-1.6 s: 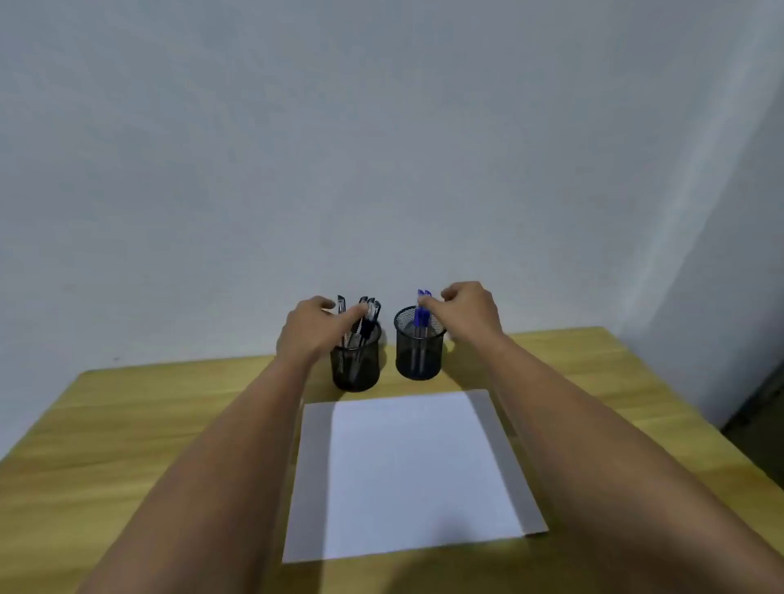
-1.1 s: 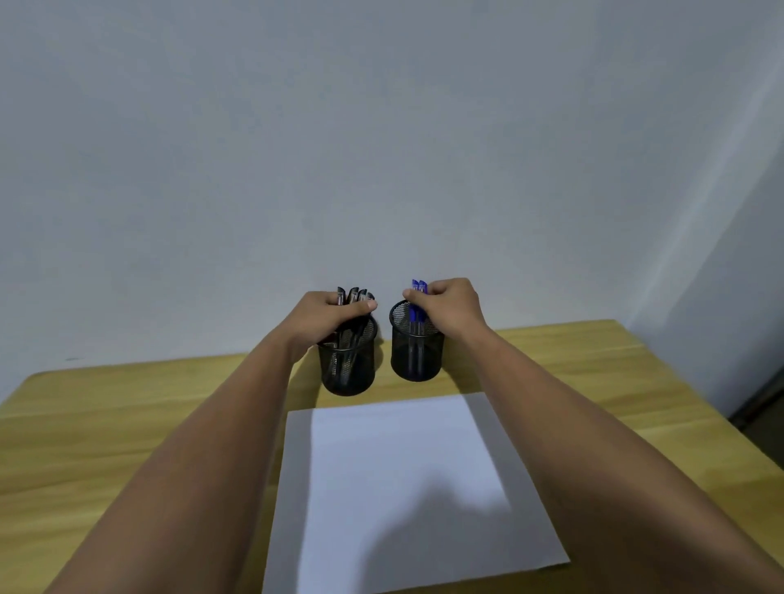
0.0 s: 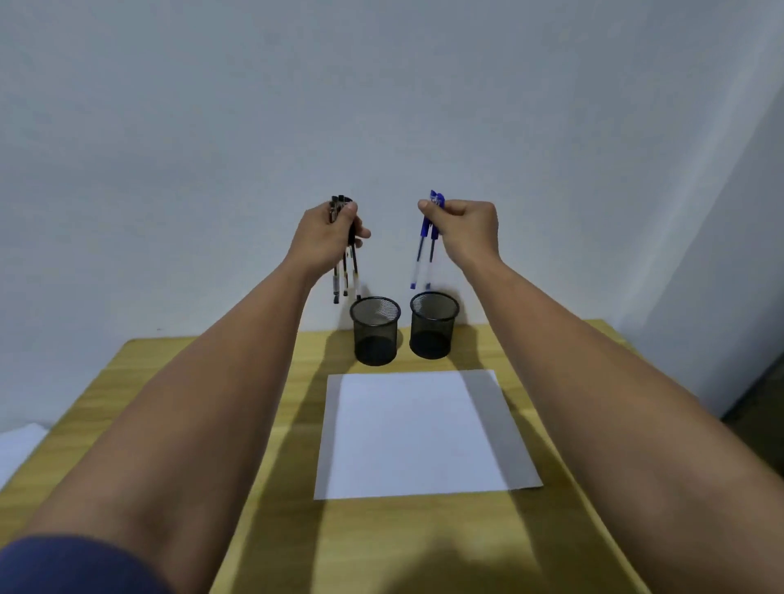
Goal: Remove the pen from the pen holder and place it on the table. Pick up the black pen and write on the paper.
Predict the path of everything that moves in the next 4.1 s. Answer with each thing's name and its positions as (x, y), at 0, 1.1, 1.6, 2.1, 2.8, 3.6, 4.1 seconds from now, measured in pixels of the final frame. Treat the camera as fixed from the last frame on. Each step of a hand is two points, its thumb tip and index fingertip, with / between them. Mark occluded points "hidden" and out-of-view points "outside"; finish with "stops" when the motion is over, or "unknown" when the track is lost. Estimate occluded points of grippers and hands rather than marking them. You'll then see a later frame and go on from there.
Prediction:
bunch of black pens: (343, 247) (229, 421) (226, 422) (219, 421) stops
pair of blue pens: (428, 239) (276, 413) (264, 427) stops
black pen: hidden (269, 411) (269, 411) (259, 403) (397, 341) (423, 326) (451, 363)
left hand: (351, 204)/(359, 225) (258, 377)/(239, 376) (234, 391)/(229, 384) (223, 385)/(217, 372) (359, 371)/(361, 370) (395, 354)/(384, 390) (307, 386)/(298, 387)
right hand: (421, 203)/(429, 229) (276, 378)/(295, 381) (262, 402)/(276, 401) (244, 386)/(263, 388) (389, 335)/(386, 344) (430, 312)/(418, 324) (440, 357)/(433, 363)

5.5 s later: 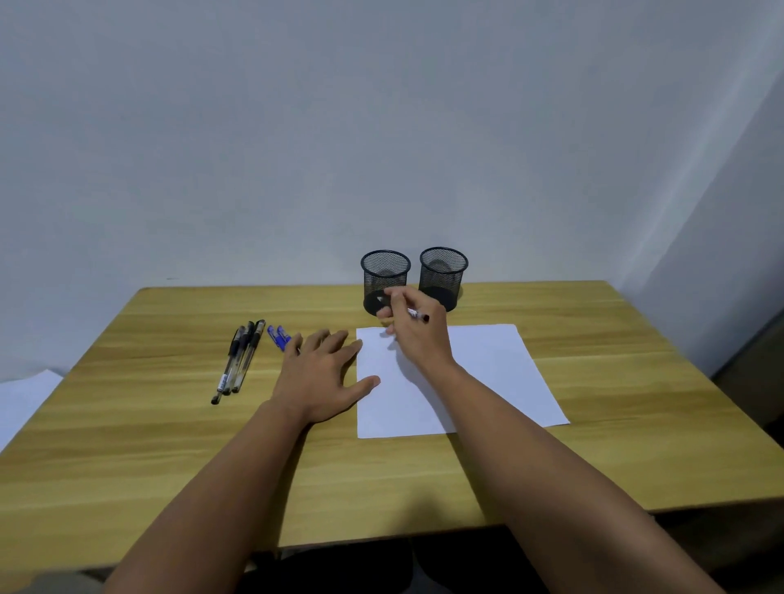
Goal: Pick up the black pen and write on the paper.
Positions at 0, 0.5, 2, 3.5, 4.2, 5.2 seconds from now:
black pen: (408, 311) (394, 316) (387, 314) (391, 312) (391, 311) (416, 297)
left hand: (374, 377)/(359, 341) (375, 377)/(359, 342) (376, 376)/(356, 339) (376, 377)/(356, 338) (376, 377)/(356, 339) (358, 352)/(342, 321)
right hand: (395, 295)/(382, 299) (369, 306)/(369, 322) (363, 314)/(372, 333) (373, 310)/(378, 329) (377, 311)/(385, 326) (384, 285)/(397, 306)

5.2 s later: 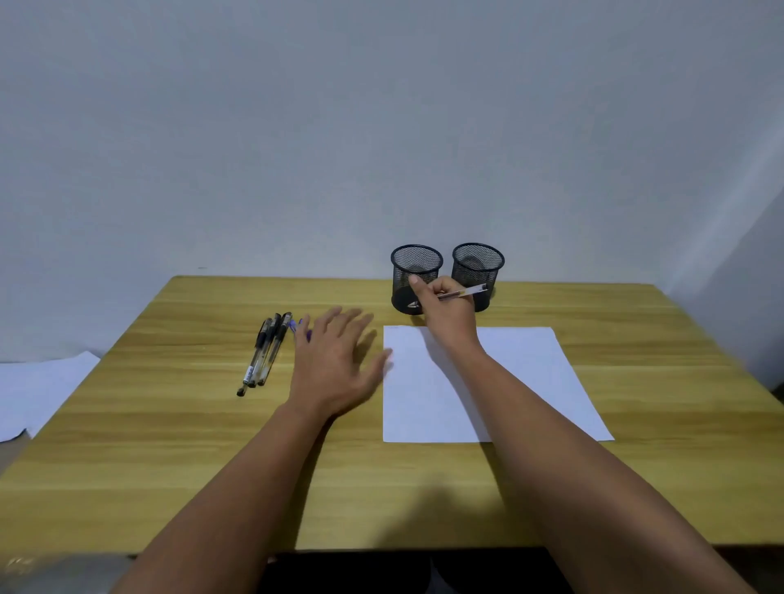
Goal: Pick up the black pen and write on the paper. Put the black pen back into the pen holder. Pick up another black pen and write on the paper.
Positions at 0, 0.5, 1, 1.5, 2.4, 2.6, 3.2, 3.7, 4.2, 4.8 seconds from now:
bunch of black pens: (263, 352) (263, 352) (263, 352) (263, 352) (263, 352) (263, 352) (263, 352) (263, 352) (263, 352) (239, 365)
black pen: (448, 295) (456, 305) (447, 323) (477, 325) (466, 255) (449, 203) (410, 264) stops
left hand: (385, 350)/(370, 317) (356, 335)/(348, 335) (383, 327)/(389, 326) (421, 308)/(427, 300) (411, 250)/(402, 223) (421, 278)/(386, 239) (434, 291)/(400, 266) (295, 297)/(293, 280) (266, 328)/(271, 321) (261, 329)/(269, 323)
right hand: (414, 281)/(428, 303) (447, 296)/(449, 303) (453, 319)/(450, 326) (479, 324)/(474, 327) (456, 252)/(463, 258) (442, 204)/(449, 210) (408, 244)/(417, 248) (343, 283)/(339, 290) (281, 348)/(285, 352) (271, 340)/(280, 340)

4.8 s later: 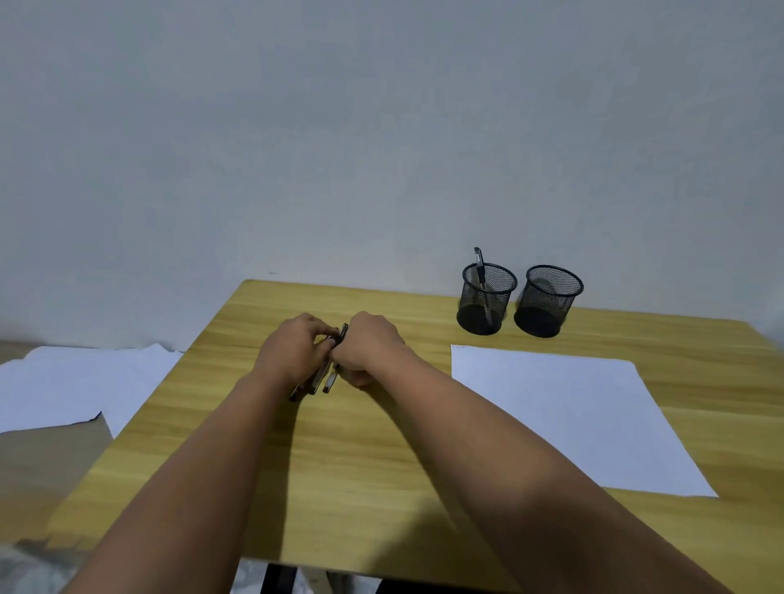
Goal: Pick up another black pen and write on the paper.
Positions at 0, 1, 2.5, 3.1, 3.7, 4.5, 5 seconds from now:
bunch of black pens: (311, 374) (333, 366) stops
black pen: (336, 359) (408, 317) (580, 342) (557, 363) (525, 341) (516, 340) (517, 339)
left hand: (331, 339)/(337, 332) (376, 331)/(379, 325) (435, 356)/(428, 339) (480, 399)/(466, 372) (480, 398)/(466, 364) stops
right hand: (342, 350)/(350, 351) (422, 315)/(425, 320) (557, 325)/(551, 338) (542, 340)/(528, 350) (487, 323)/(499, 350) (484, 338)/(495, 358) (487, 335)/(496, 357)

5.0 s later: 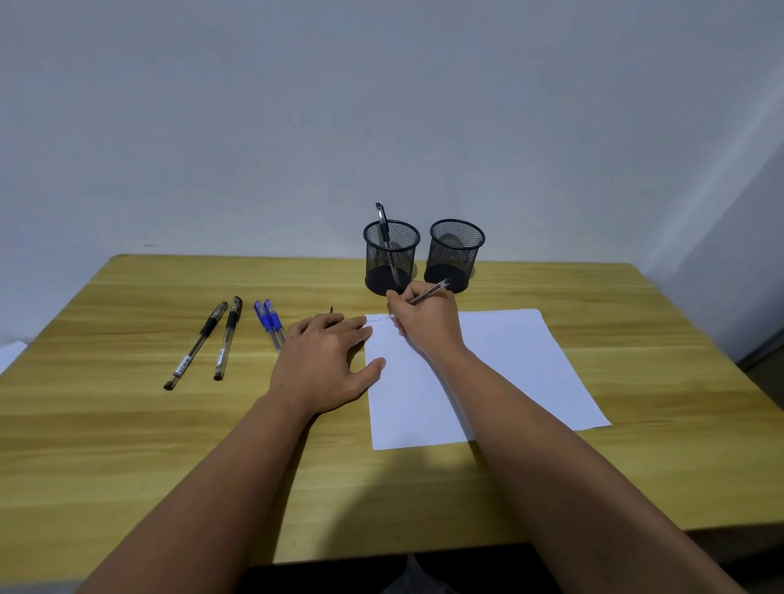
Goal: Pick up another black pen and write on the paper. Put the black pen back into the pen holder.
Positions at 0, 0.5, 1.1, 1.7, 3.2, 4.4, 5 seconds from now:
black pen: (420, 298) (422, 297) (424, 297) (427, 297) (463, 283) (477, 347) (483, 354)
left hand: (380, 360)/(369, 330) (380, 360)/(369, 329) (381, 361)/(369, 330) (381, 361)/(369, 329) (327, 320)/(318, 322) (370, 257)/(375, 254) (394, 254)/(399, 243)
right hand: (392, 295)/(402, 317) (397, 295)/(402, 316) (403, 296)/(410, 317) (406, 299)/(414, 317) (434, 268)/(426, 277) (426, 292)/(426, 295) (431, 306)/(429, 313)

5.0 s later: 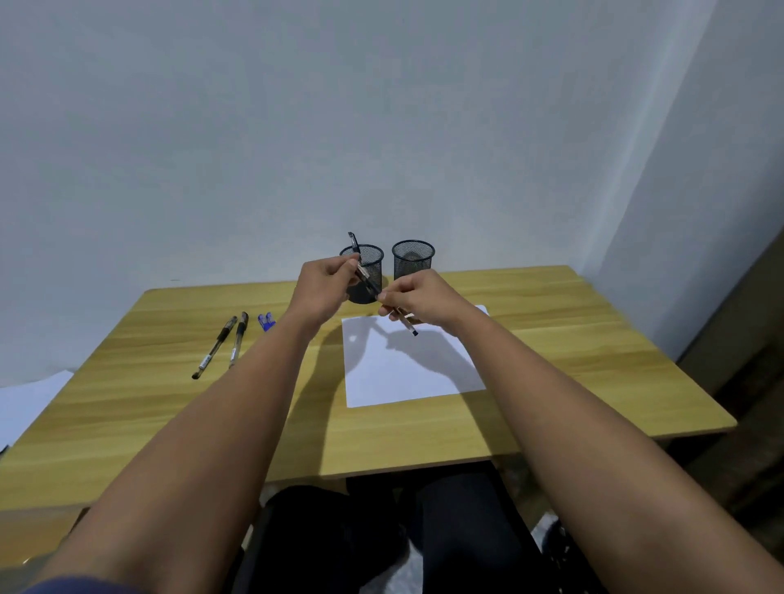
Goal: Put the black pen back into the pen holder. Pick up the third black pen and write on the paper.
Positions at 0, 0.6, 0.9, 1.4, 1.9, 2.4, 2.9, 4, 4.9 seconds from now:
black pen: (387, 301) (365, 219) (356, 242) (353, 254) stops
black pen: (238, 340) (238, 340) (238, 340) (238, 340) (238, 340) (238, 320) (313, 261) (446, 265) (409, 293)
left hand: (352, 261)/(358, 255) (378, 272)/(346, 254) (377, 275)/(356, 266) (316, 272)/(295, 260) (228, 327)/(244, 318) (233, 325)/(240, 302) (305, 277)/(307, 282) (313, 312)/(304, 315) (354, 345)/(345, 326)
right hand: (384, 297)/(383, 303) (362, 228)/(368, 228) (356, 252)/(360, 249) (333, 236)/(330, 236) (238, 343)/(253, 337) (238, 325)/(259, 323) (318, 246)/(310, 260) (435, 254)/(447, 265) (382, 290)/(392, 307)

